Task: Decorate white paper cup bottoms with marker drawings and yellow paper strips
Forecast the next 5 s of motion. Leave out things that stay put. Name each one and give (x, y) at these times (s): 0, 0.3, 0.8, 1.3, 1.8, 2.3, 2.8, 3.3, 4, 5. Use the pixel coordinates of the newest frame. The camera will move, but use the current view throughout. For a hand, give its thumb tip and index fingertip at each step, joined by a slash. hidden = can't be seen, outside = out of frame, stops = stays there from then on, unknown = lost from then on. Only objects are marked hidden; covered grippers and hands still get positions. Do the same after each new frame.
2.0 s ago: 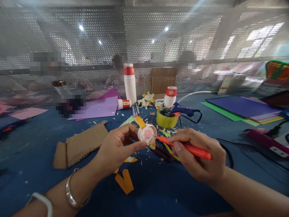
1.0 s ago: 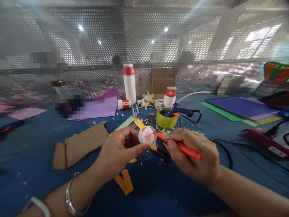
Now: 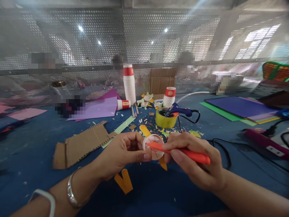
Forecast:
white paper cup bottom with yellow strips: (154, 146) (154, 146) (151, 139) (149, 138) (149, 141) (149, 140) (151, 142) (151, 142) (152, 147) (154, 149)
orange-red marker: (179, 153) (178, 150) (179, 148) (185, 147) (187, 148) (186, 150) (190, 149) (190, 150) (186, 151) (186, 153)
left hand: (155, 157)/(144, 152) (155, 157)/(144, 150) (153, 153)/(141, 145) (151, 149)/(139, 144) (152, 149)/(142, 145) (152, 149)/(143, 144) (152, 151)/(143, 146) (152, 151)/(145, 146) (154, 154)/(148, 150) (156, 154)/(153, 149)
right hand: (172, 151)/(163, 152) (173, 149)/(165, 152) (171, 144)/(166, 151) (177, 141)/(173, 150) (178, 143)/(172, 148) (177, 143)/(171, 150) (181, 142)/(175, 148) (181, 142)/(175, 148) (179, 145)/(173, 152) (179, 147)/(171, 152)

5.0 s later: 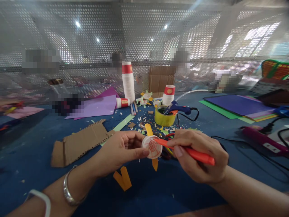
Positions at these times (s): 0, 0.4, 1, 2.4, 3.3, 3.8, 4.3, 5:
white paper cup bottom with yellow strips: (152, 146) (152, 149) (152, 148) (153, 150) (153, 151) (153, 147) (153, 147) (151, 138)
orange-red marker: (184, 151) (184, 151) (183, 152) (181, 155) (182, 155) (181, 159) stops
left hand: (154, 152)/(152, 147) (154, 154)/(155, 147) (154, 152)/(155, 144) (156, 154)/(157, 145) (156, 155)/(159, 149) (155, 153)/(154, 146) (156, 155)/(152, 148) (152, 152)/(145, 142)
right hand: (177, 145)/(169, 150) (176, 145)/(170, 152) (176, 145)/(169, 152) (174, 150)/(166, 155) (175, 149)/(168, 155) (174, 152)/(165, 159) (174, 156)/(165, 161) (174, 155)/(166, 160)

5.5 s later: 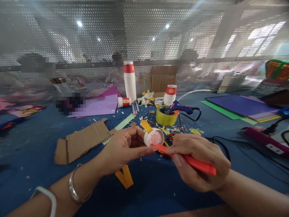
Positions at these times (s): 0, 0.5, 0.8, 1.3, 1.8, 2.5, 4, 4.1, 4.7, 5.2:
orange-red marker: (185, 158) (184, 159) (185, 158) (182, 157) (184, 156) (183, 156) (184, 154) stops
left hand: (156, 153)/(146, 142) (157, 153)/(147, 145) (155, 151)/(147, 143) (154, 148)/(146, 141) (154, 148)/(147, 140) (156, 150)/(148, 143) (154, 145)/(147, 140) (153, 146)/(147, 140) (152, 144)/(146, 140) (152, 143)/(146, 139)
right hand: (178, 152)/(170, 156) (177, 153)/(170, 158) (178, 153)/(170, 157) (176, 151)/(170, 157) (178, 150)/(170, 156) (178, 149)/(170, 156) (177, 147)/(171, 153) stops

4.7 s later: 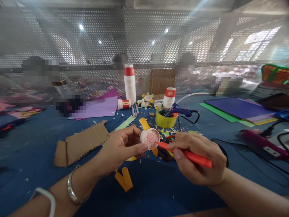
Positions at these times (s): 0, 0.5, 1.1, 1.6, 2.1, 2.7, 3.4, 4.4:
white paper cup bottom with yellow strips: (150, 139) (150, 138) (150, 139) (151, 140) (151, 141) (150, 137) (142, 130) (145, 132)
orange-red marker: (184, 154) (184, 155) (185, 154) (184, 154) (186, 153) (187, 152) (178, 137) (178, 141)
left hand: (152, 146)/(146, 142) (151, 145)/(145, 141) (150, 146)/(145, 142) (153, 147)/(147, 143) (152, 147)/(148, 143) (149, 145)/(146, 141) (143, 131)/(143, 126) (145, 135)/(145, 127)
right hand: (177, 146)/(171, 154) (178, 148)/(171, 156) (179, 148)/(173, 156) (179, 147)/(172, 156) (180, 145)/(173, 152) (179, 145)/(174, 151) (173, 134)/(168, 136) (173, 137)/(168, 140)

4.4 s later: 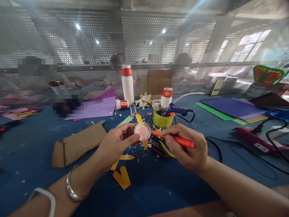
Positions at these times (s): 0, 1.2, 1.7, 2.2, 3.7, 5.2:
white paper cup bottom with yellow strips: (142, 131) (144, 136) (145, 138) (139, 131) stops
orange-red marker: (173, 139) (171, 137) (170, 138) (171, 137) (158, 141) (156, 146)
left hand: (143, 134)/(142, 127) (145, 136)/(145, 130) (146, 138)/(147, 131) (140, 131)/(140, 125) (136, 130)/(138, 125) (141, 133)/(141, 127)
right hand: (169, 136)/(164, 138) (165, 135)/(160, 137) (164, 136)/(160, 139) (166, 136)/(161, 137) (163, 141)/(153, 141) (157, 134)/(153, 136)

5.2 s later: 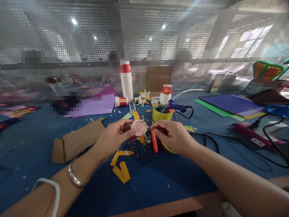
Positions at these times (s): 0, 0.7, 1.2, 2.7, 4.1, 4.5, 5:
white paper cup bottom with yellow strips: (139, 128) (139, 124) (129, 116) (131, 116) (133, 120) (133, 122) (134, 122)
orange-red marker: (154, 141) (135, 151) stops
dark-handled thread snips: (156, 146) (156, 146) (156, 146) hidden (156, 154) stops
left hand: (140, 129)/(139, 124) (140, 129)/(137, 126) (133, 120)/(129, 119) (133, 120)/(130, 119) (135, 122)/(132, 120) stops
right hand: (155, 130)/(151, 132) (149, 135)/(153, 141) (154, 132)/(156, 136) (149, 144)/(147, 142) (158, 156)/(152, 155) (169, 115)/(168, 117) (173, 105)/(177, 111)

